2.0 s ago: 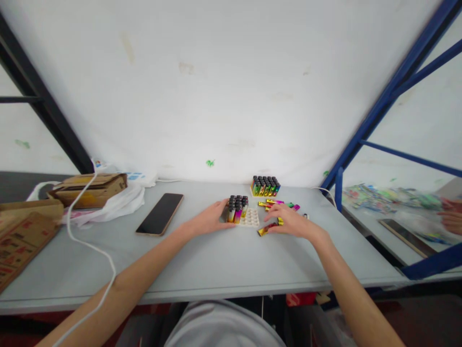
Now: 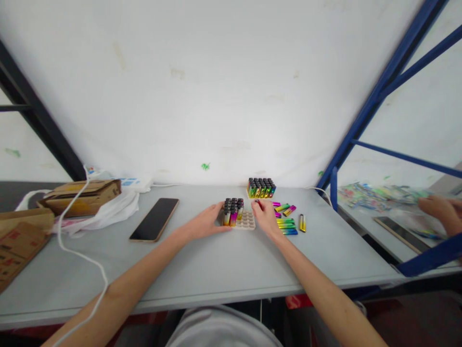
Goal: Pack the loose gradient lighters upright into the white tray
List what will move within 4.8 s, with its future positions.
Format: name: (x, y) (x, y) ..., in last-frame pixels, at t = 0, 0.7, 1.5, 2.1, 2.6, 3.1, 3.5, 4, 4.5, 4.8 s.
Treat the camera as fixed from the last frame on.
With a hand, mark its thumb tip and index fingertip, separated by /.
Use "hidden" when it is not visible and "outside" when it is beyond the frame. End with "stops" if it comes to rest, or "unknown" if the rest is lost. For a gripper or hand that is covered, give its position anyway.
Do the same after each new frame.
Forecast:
red-gold gradient lighter: (259, 204) (247, 216) (245, 214) (246, 212) (240, 215) stops
magenta-gold gradient lighter: (276, 204) (276, 204) (276, 204) (276, 204) (276, 204) (271, 203) (271, 204) (264, 192) (257, 196) (259, 204)
right hand: (250, 200)/(257, 214) (242, 208)/(244, 215) (240, 216)/(239, 217) (243, 214)/(243, 216) (237, 220)/(245, 224) (275, 206)/(273, 203) (274, 206)/(273, 205) (269, 181)/(267, 185) (252, 195)/(248, 201) (248, 201)/(251, 212)

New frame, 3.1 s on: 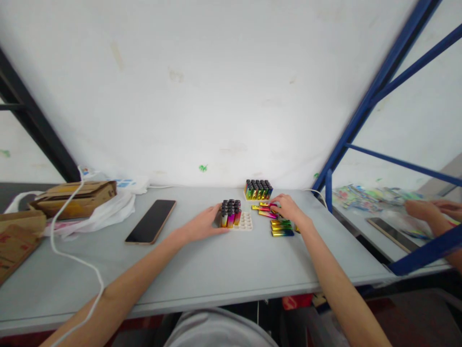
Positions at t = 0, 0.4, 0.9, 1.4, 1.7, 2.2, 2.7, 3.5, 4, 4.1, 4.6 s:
magenta-gold gradient lighter: (268, 204) (268, 205) (262, 193) (254, 198) (257, 206) (257, 206) (256, 205) (245, 215) (238, 218) stops
right hand: (272, 207)/(270, 204) (271, 208)/(270, 206) (266, 183)/(265, 187) (250, 196)/(246, 202) (246, 202)/(249, 213) (247, 203)/(251, 214) (246, 202)/(249, 209) (239, 215)/(241, 216) (235, 222)/(247, 226) (240, 216)/(246, 220) (276, 197)/(274, 199)

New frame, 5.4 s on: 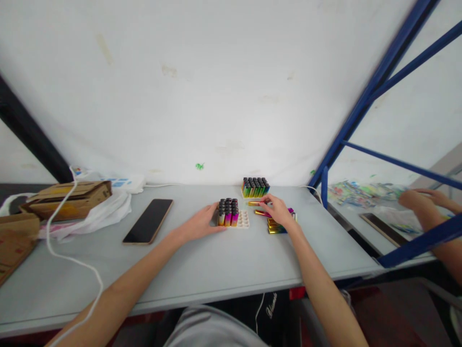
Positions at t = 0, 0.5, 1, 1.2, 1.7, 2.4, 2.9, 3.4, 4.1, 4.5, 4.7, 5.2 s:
red-gold gradient lighter: (257, 203) (258, 202) (261, 204) (262, 205) (258, 208) (250, 208) (242, 209) stops
magenta-gold gradient lighter: (263, 213) hidden hidden hidden hidden hidden hidden (264, 212) (258, 202) (255, 199) (257, 204) (256, 206)
right hand: (260, 202)/(261, 203) (259, 192)/(256, 193) unknown

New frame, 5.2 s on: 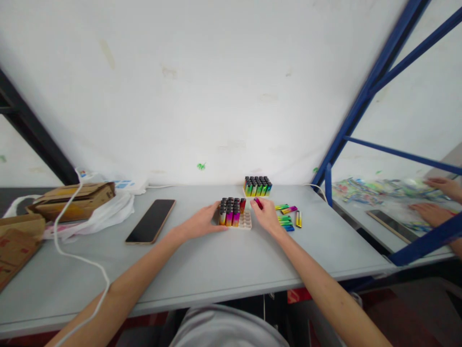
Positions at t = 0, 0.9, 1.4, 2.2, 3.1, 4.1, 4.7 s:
magenta-gold gradient lighter: (258, 203) (254, 202) (246, 207) stops
green-gold gradient lighter: (282, 206) (282, 206) (282, 206) (278, 205) (256, 202) stops
left hand: (229, 228)/(227, 206) (229, 228)/(227, 206) (229, 228)/(227, 206) (228, 228)/(227, 204) (229, 228)/(227, 206) (169, 212)/(152, 195) (168, 214)/(144, 196)
right hand: (251, 199)/(257, 210) (248, 199)/(250, 205) (243, 208)/(247, 213) (276, 208)/(275, 206) (255, 194)/(253, 202) (254, 195)/(252, 204) (252, 197)/(252, 207)

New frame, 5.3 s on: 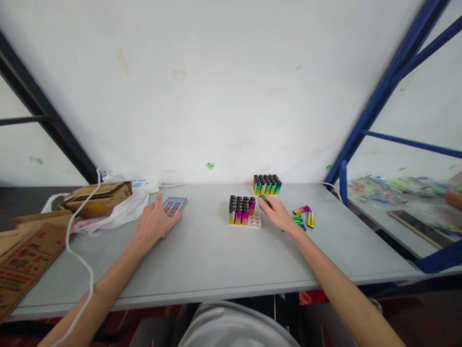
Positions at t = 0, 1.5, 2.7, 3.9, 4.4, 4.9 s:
green-gold gradient lighter: (265, 200) (269, 199) (254, 207) stops
magenta-gold gradient lighter: (301, 209) (301, 209) (301, 209) (297, 207) (282, 189) (265, 198)
left hand: (179, 211)/(160, 194) (238, 224)/(237, 192) stops
right hand: (257, 198)/(263, 209) (261, 196)/(265, 205) (251, 209)/(253, 207) (298, 210)/(300, 209) (282, 179)/(277, 184) (257, 194)/(263, 205)

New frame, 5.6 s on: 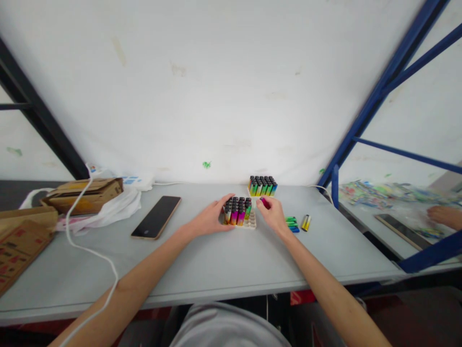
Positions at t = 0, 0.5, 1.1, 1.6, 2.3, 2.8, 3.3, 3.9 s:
magenta-gold gradient lighter: (265, 202) (261, 204) (251, 212) (248, 215) stops
silver-gold gradient lighter: (306, 223) (306, 223) (306, 223) (306, 222) (306, 222) (292, 202) (263, 199) (265, 203)
right hand: (256, 200)/(262, 209) (255, 199)/(255, 206) (248, 215)/(250, 218) (280, 201)/(278, 202) (305, 213)/(311, 212) (288, 192)/(285, 193) (260, 193)/(265, 208) (257, 197)/(265, 211)

